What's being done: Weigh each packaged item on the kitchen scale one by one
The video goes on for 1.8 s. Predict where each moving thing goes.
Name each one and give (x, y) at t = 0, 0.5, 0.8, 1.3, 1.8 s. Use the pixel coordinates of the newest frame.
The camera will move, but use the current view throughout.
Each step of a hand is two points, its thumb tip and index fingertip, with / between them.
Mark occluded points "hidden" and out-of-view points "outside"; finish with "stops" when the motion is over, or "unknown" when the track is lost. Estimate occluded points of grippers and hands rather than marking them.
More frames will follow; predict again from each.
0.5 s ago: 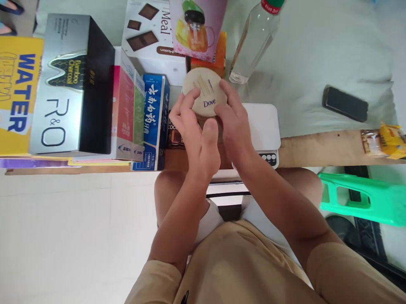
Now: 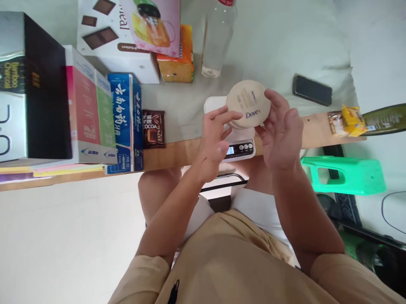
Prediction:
left hand: (221, 148)/(240, 116) (214, 123)/(217, 114) (205, 126)/(207, 135) (206, 122)/(209, 124) (208, 106)/(216, 128)
right hand: (289, 103)/(262, 94) (296, 116)/(278, 110) (310, 162)/(288, 159) (312, 165)/(290, 165) (272, 123)/(278, 110)

